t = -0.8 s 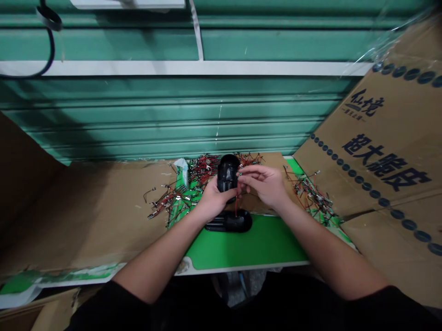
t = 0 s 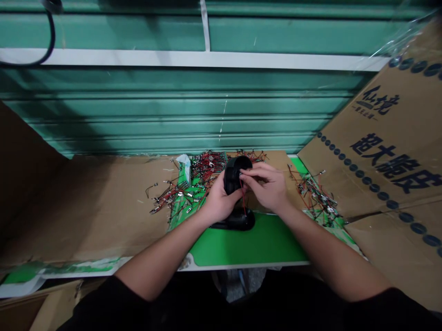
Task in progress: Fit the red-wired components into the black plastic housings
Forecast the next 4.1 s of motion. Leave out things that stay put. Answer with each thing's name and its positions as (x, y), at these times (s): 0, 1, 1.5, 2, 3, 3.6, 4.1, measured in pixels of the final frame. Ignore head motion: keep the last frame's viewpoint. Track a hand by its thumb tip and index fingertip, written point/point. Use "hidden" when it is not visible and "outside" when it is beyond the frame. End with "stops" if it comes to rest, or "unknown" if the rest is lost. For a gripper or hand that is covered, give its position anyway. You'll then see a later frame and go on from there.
black plastic housing: (235, 176) (246, 173) (280, 205) (277, 217) stops
black plastic housing: (233, 221) (233, 221) (239, 216) (236, 195) (235, 177) stops
red-wired component: (244, 197) (253, 189) (295, 218) (290, 221) hidden hidden hidden
left hand: (248, 190)/(241, 175) (246, 185)/(246, 183) (235, 231)/(232, 213) (252, 193)/(241, 194) (251, 191)/(237, 175) (247, 190)/(236, 171) (245, 190)/(235, 169)
right hand: (242, 176)/(241, 174) (248, 172)/(252, 165) (279, 194)/(274, 189) (289, 165)/(289, 164) (245, 176)/(244, 171) (244, 176)/(243, 174) (243, 178)/(240, 175)

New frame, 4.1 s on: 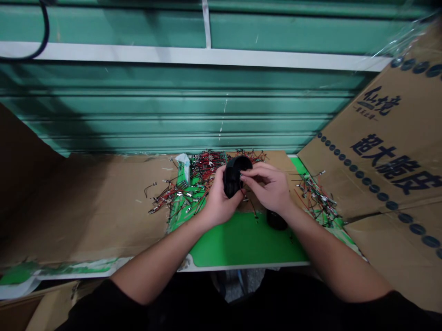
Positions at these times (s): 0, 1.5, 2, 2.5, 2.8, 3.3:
black plastic housing: (235, 176) (238, 180) (238, 181) (239, 183) (238, 181) (286, 187)
red-wired component: (250, 198) (252, 203) (252, 204) (252, 208) (254, 206) (296, 200)
left hand: (246, 190)/(236, 169) (243, 203)/(236, 170) (243, 204)/(237, 171) (241, 204)/(237, 173) (243, 202)/(238, 172) (251, 197)/(249, 188)
right hand: (243, 178)/(240, 175) (242, 181)/(240, 173) (241, 185)/(242, 176) (239, 188)/(243, 176) (241, 182)/(243, 177) (286, 180)/(288, 181)

